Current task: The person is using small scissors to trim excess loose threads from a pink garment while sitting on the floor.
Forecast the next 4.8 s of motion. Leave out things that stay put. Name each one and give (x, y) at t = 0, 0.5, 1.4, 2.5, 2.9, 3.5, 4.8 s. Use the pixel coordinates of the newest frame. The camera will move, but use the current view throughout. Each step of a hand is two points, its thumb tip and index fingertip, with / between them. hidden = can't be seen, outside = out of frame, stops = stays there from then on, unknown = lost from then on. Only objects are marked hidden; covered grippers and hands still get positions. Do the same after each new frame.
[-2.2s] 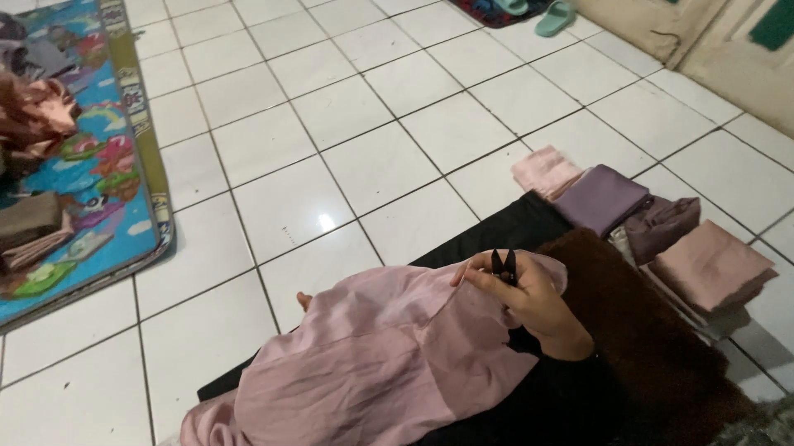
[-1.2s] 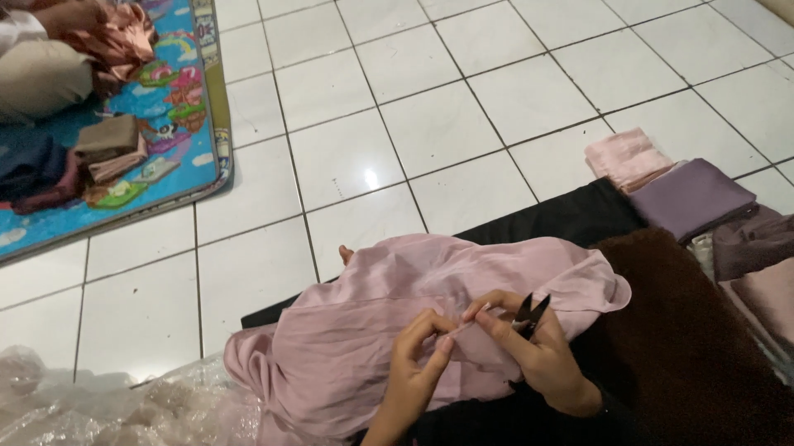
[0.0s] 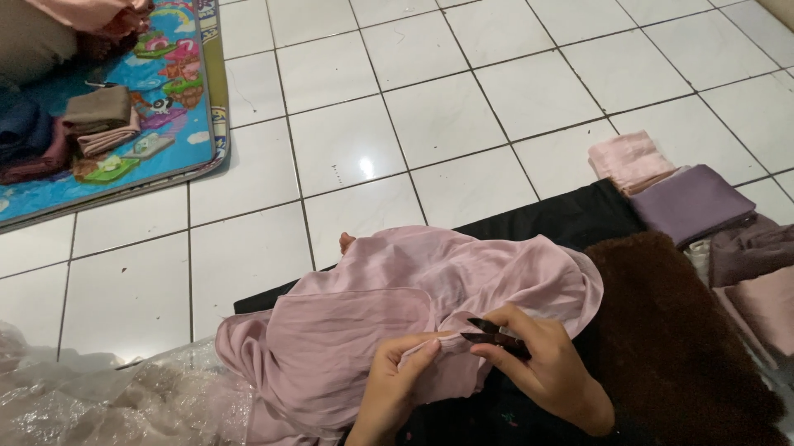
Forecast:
pink garment: (397, 312) (399, 314) (398, 311) (396, 310) (395, 310) (397, 310) (431, 309)
small black thread scissors: (494, 336) (497, 337) (483, 354) (481, 358) (482, 357) (481, 353) hidden
left hand: (433, 349)/(452, 340) (441, 353)/(458, 346) (462, 364)/(464, 359) (455, 365)/(459, 364) (456, 358)/(457, 351) (461, 358)/(462, 357) (306, 329)/(318, 320)
right hand: (474, 354)/(477, 336) (479, 349)/(476, 340) (464, 368)/(464, 356) (461, 371)/(467, 356) (464, 370)/(462, 354) (466, 366)/(465, 352) unknown

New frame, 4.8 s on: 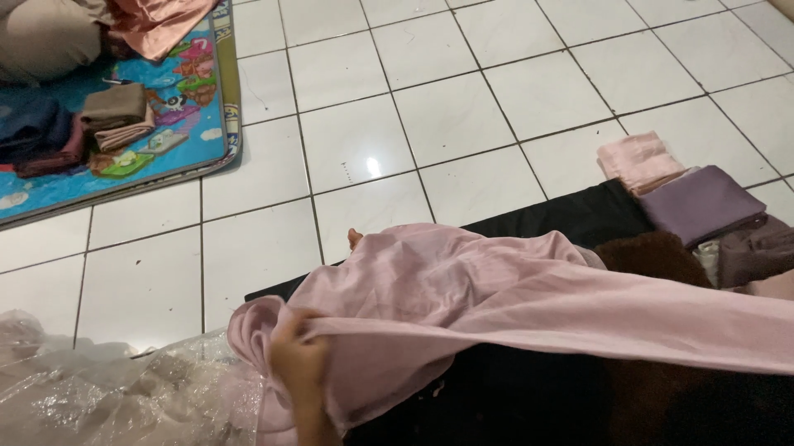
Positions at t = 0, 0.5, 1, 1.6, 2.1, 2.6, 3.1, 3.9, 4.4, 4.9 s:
pink garment: (434, 310) (448, 343) (432, 327) (400, 316) (391, 316) stops
small black thread scissors: hidden hidden (637, 259) (542, 312) (555, 316) (542, 329) (514, 363) (485, 416) (517, 374) (548, 334)

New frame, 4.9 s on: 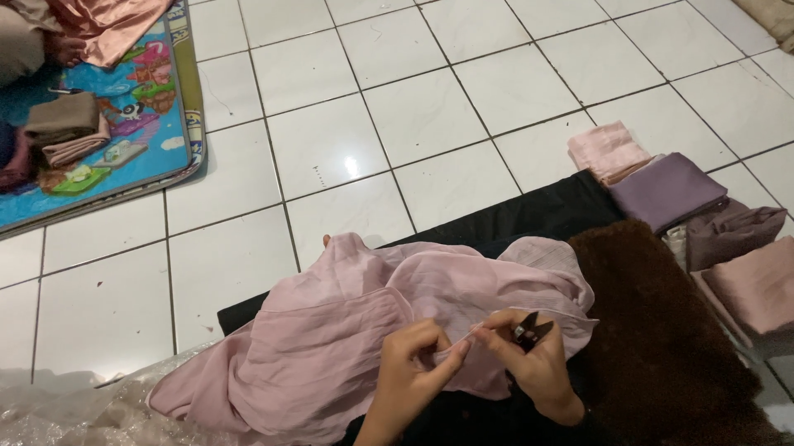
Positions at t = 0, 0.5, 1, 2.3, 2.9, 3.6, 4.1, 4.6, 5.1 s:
pink garment: (372, 320) (372, 323) (364, 321) (359, 323) (349, 328) (357, 329) (380, 330) (395, 321) (394, 316)
small black thread scissors: (530, 331) (587, 310) (612, 310) (508, 330) (540, 322) (597, 293) (557, 313) (514, 335) (468, 358)
left hand: (465, 347)/(445, 370) (429, 353)/(395, 374) (405, 350)/(381, 373) (406, 355)/(403, 366) (389, 362)/(377, 385) (370, 366)/(356, 390) (359, 371)/(345, 399) (372, 364)/(355, 396) (402, 380)/(396, 378)
right hand: (478, 339)/(480, 335) (538, 309)/(543, 317) (564, 303)/(562, 310) (470, 336)/(461, 307) (506, 335)/(509, 344) (577, 308)/(570, 307) unknown

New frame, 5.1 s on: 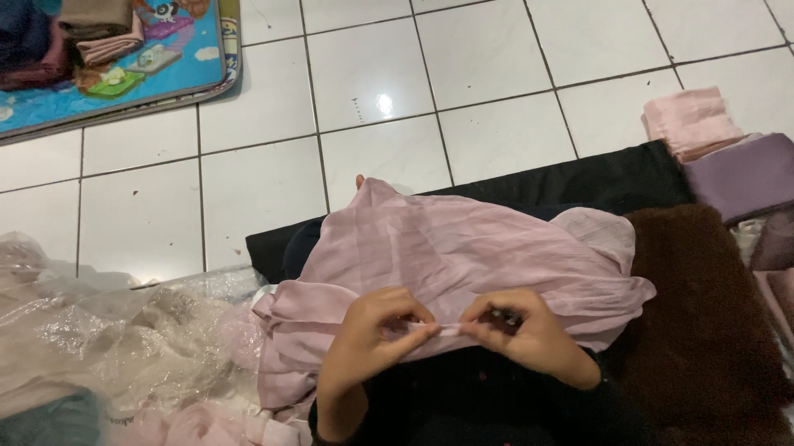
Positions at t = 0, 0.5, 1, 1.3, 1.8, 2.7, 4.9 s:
pink garment: (434, 266) (433, 270) (433, 269) (436, 269) (437, 268) (438, 266) (505, 291)
small black thread scissors: (506, 320) (576, 293) (557, 296) (525, 321) (488, 337) (524, 329) hidden
left hand: (437, 332)/(430, 329) (400, 319)/(399, 325) (398, 329)/(413, 322) (397, 350)/(409, 330) (420, 342)/(464, 334) (435, 357)/(472, 345) (295, 259)/(301, 241)
right hand: (463, 335)/(464, 330) (536, 302)/(534, 306) (515, 314)/(520, 258) (508, 338)/(491, 300) (483, 352)/(471, 310) (475, 358)/(479, 349) unknown

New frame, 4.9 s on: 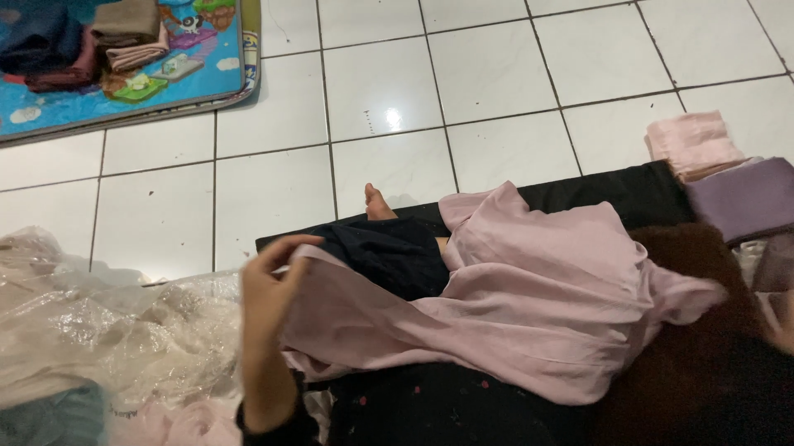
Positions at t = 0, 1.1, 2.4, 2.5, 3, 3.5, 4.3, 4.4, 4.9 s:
pink garment: (515, 297) (523, 273) (524, 269) (524, 269) (525, 274) stops
small black thread scissors: hidden (516, 312) (554, 294) (561, 293) (512, 312) (511, 311) (565, 325) (569, 327) (556, 332)
left hand: (309, 261)/(316, 243) (472, 324)/(462, 294) (465, 323)/(468, 318) (459, 320)/(464, 317) (438, 310)/(447, 304) (424, 312)/(441, 327) (413, 300)/(443, 302) (411, 301)/(440, 302) (452, 334)/(456, 320)

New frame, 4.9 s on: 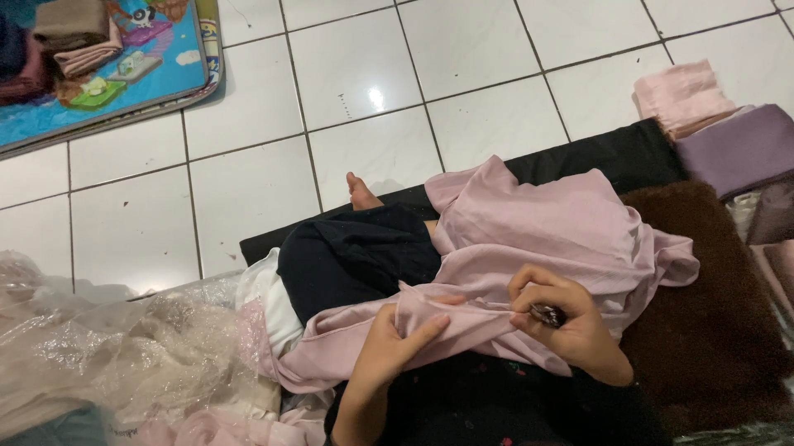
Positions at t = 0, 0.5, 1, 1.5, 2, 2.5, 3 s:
small black thread scissors: (546, 315) (557, 300) (623, 286) (655, 297) (604, 289) (494, 322) (479, 327)
left hand: (441, 325)/(445, 309) (319, 285)/(351, 267) (370, 311)/(378, 286) (391, 297)/(394, 283) (391, 309)/(404, 307) (402, 323)/(424, 311) (407, 328)/(428, 329)
right hand: (507, 322)/(513, 325) (527, 317)/(531, 314) (586, 295)/(589, 300) (610, 298)/(614, 302) (565, 281)/(569, 246) (489, 341)/(480, 295) (479, 338)/(471, 305)

